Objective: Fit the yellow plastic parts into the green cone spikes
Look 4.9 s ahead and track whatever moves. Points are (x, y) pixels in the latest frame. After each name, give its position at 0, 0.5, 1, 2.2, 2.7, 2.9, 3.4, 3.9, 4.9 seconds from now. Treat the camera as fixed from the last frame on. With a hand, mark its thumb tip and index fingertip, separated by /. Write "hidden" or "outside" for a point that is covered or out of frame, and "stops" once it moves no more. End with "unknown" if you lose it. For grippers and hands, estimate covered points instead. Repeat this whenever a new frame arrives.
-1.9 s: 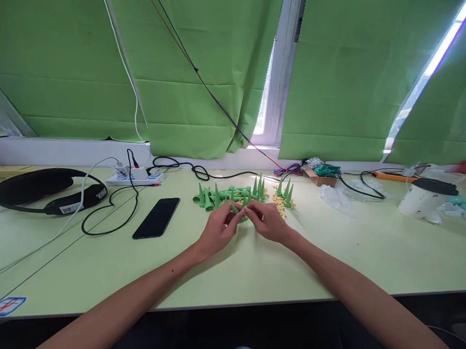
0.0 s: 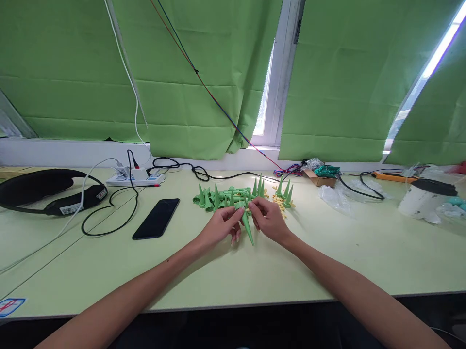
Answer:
green cone spike: (247, 224) (243, 214) (243, 211) (241, 215) (240, 215) (239, 214) (240, 215) (244, 214) (243, 208)
left hand: (246, 208)/(241, 224) (247, 218)/(247, 215) (246, 218)/(235, 214) (248, 220)/(243, 218) (245, 221)/(240, 224) (244, 218)/(243, 219) (243, 217)/(246, 214) (240, 205)/(237, 218) (248, 217)/(238, 214)

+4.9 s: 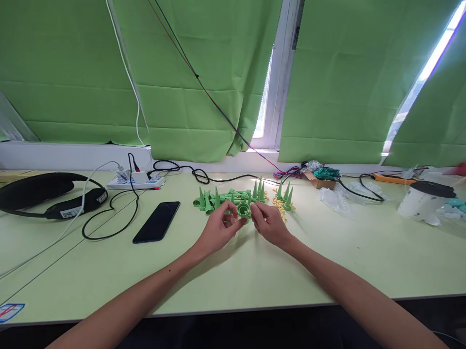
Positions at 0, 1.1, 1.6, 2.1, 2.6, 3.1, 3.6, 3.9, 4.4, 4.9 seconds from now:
left hand: (249, 220)/(239, 217) (248, 219)/(244, 217) (245, 218)/(241, 211) (242, 206)/(243, 227) (249, 223)/(242, 216) (245, 221)/(241, 212) (246, 215)/(245, 224) (242, 206)/(244, 222) (242, 210)/(239, 223) (243, 214)/(236, 225)

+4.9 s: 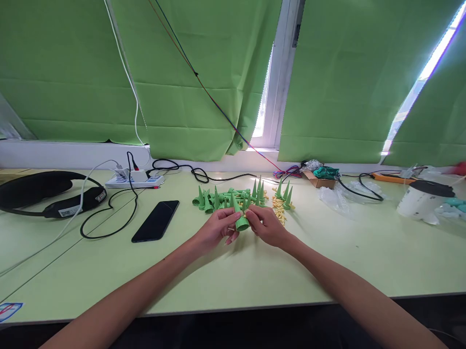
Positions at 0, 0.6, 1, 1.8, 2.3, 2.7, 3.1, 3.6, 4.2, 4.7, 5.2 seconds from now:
small yellow plastic part: (245, 214) hidden hidden hidden (243, 211) (243, 214) (244, 217) (243, 225) (241, 228) stops
left hand: (242, 214)/(235, 224) (250, 225)/(244, 227) (247, 226)/(246, 228) (244, 212)/(238, 220) (244, 211)/(238, 219) (243, 211)/(237, 220) (242, 210)/(235, 221) (242, 209)/(237, 225) stops
right hand: (245, 211)/(256, 225) (244, 214)/(258, 226) (244, 214)/(259, 227) (246, 206)/(255, 225) (244, 211)/(256, 225) (244, 214)/(255, 225) (241, 220)/(255, 227) (239, 228)/(252, 231) (239, 232)/(251, 233) stops

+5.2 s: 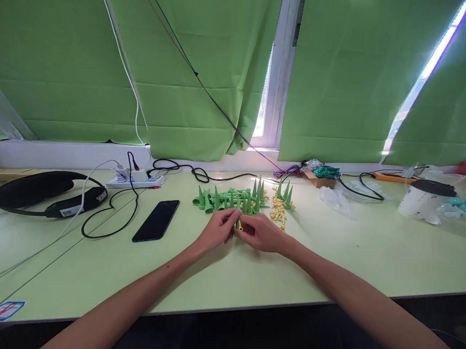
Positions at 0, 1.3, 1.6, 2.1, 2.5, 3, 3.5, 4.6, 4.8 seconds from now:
left hand: (242, 211)/(236, 227) (245, 215)/(240, 224) (246, 219)/(244, 222) (242, 217)/(238, 220) (239, 212)/(234, 206) (237, 210)/(231, 207) (248, 231)/(248, 234) (249, 232)/(249, 237) (250, 232)/(248, 238)
right hand: (241, 232)/(251, 233) (245, 218)/(261, 225) (250, 208)/(264, 217) (253, 207)/(261, 215) (262, 199)/(265, 205) (269, 206)/(275, 211) (271, 221)/(283, 223) (268, 225)/(279, 222) (276, 245)/(282, 231)

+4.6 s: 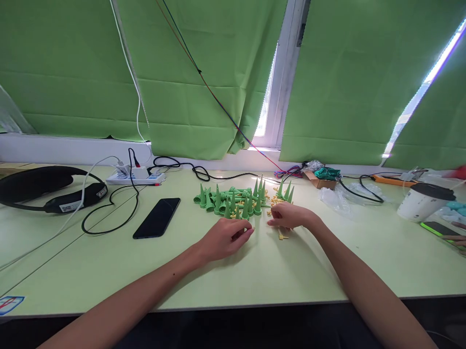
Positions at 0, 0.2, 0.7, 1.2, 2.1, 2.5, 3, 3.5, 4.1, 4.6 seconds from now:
small yellow plastic pin: (283, 238) (283, 238) (287, 240) (278, 236) (254, 203) (250, 205) (249, 207) (248, 208) (247, 211) (246, 211)
left hand: (251, 231)/(250, 236) (251, 231)/(249, 237) (252, 231)/(248, 238) (252, 232)/(247, 240) (248, 223)/(243, 231) (246, 219)/(243, 222) (246, 218)/(246, 223) (243, 216)/(245, 218) (240, 212)/(242, 216) (239, 211)/(240, 215)
right hand: (268, 224)/(280, 222) (276, 244)/(283, 230) (278, 245)/(282, 232) (272, 235)/(276, 227) (255, 205)/(260, 207) (253, 207)/(256, 211) (251, 209)/(254, 211) (252, 208)/(255, 210) (247, 212)/(248, 214) (246, 213)/(247, 213)

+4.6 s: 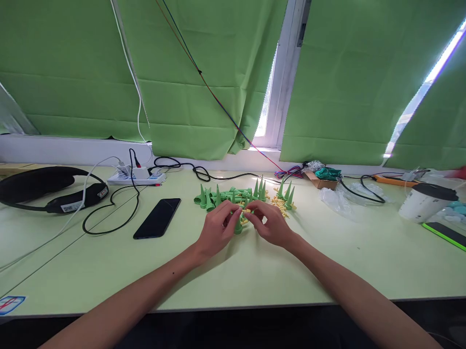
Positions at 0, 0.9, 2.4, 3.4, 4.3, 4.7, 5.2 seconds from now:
green cone spike: (238, 226) (238, 226) (244, 227) (239, 225) (229, 209) stops
small yellow plastic part: (244, 222) (244, 222) (255, 228) (254, 224) (240, 207) stops
left hand: (239, 211)/(240, 216) (240, 208)/(237, 207) (253, 230)/(253, 229) (250, 227)/(253, 225) (240, 210)/(238, 209) stops
right hand: (246, 214)/(247, 214) (252, 207)/(251, 209) (253, 205)/(252, 206) (252, 207)/(252, 208) stops

